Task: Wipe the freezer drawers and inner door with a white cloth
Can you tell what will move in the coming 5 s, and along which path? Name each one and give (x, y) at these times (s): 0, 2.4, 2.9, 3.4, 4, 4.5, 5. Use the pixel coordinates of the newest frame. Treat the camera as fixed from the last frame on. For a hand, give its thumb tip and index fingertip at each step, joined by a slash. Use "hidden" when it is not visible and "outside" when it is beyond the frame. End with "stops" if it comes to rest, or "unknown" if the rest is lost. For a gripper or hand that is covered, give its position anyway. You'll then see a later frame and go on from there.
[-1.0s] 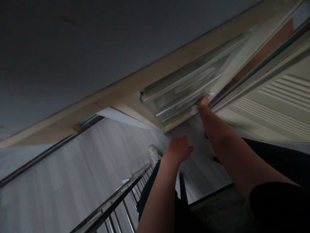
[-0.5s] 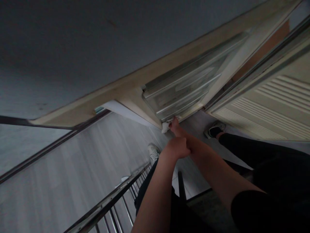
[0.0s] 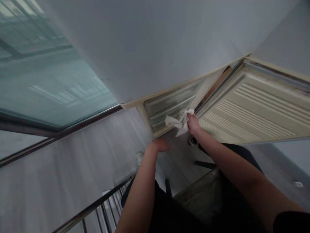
white cloth: (180, 122) (228, 129) (229, 133) (236, 133) (277, 140) (287, 174) hidden
right hand: (187, 113)/(183, 113) (234, 130)/(231, 131) (237, 133)/(234, 134) (245, 131)/(239, 135) (289, 147)/(274, 148) outside/(289, 176) unknown

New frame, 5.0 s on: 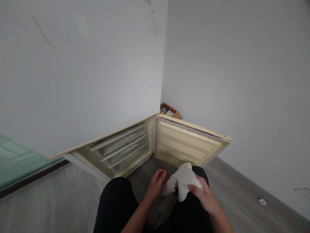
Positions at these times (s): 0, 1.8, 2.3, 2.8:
white cloth: hidden (183, 176) (196, 164) hidden
left hand: (168, 173)/(169, 175) (179, 129)/(179, 125) (182, 123)/(177, 121) (182, 122)/(174, 121)

